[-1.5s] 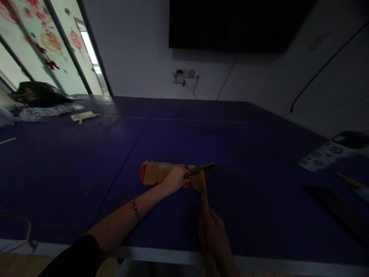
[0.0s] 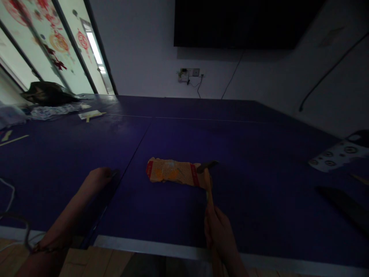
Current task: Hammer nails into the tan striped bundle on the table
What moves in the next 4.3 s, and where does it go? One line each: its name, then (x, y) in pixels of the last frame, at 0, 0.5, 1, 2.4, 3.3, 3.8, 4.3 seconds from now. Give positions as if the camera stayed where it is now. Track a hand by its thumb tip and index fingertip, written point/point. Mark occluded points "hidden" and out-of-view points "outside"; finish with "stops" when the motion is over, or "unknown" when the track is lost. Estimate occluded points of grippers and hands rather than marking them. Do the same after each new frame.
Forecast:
thin metal nail: hidden hidden hidden (171, 161) (175, 164) (191, 169) (194, 175)
left hand: (111, 177)/(111, 179) (180, 189)/(185, 166) (186, 188)/(189, 171) (174, 162)/(174, 163) (178, 165)/(181, 169) (193, 171)/(195, 173) (197, 177)/(199, 179)
right hand: (207, 203)/(205, 218) (208, 204)/(205, 218) (209, 205)/(206, 219) (210, 214)/(211, 212) (207, 216)/(209, 213) (208, 211)/(207, 211) (210, 215)/(211, 214)

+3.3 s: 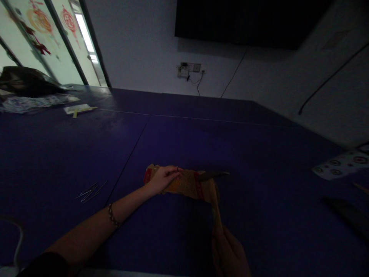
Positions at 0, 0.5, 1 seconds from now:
thin metal nail: (176, 172) (194, 178) (196, 183)
left hand: (180, 173)/(183, 177) (196, 180)/(199, 182) (199, 185)/(202, 188)

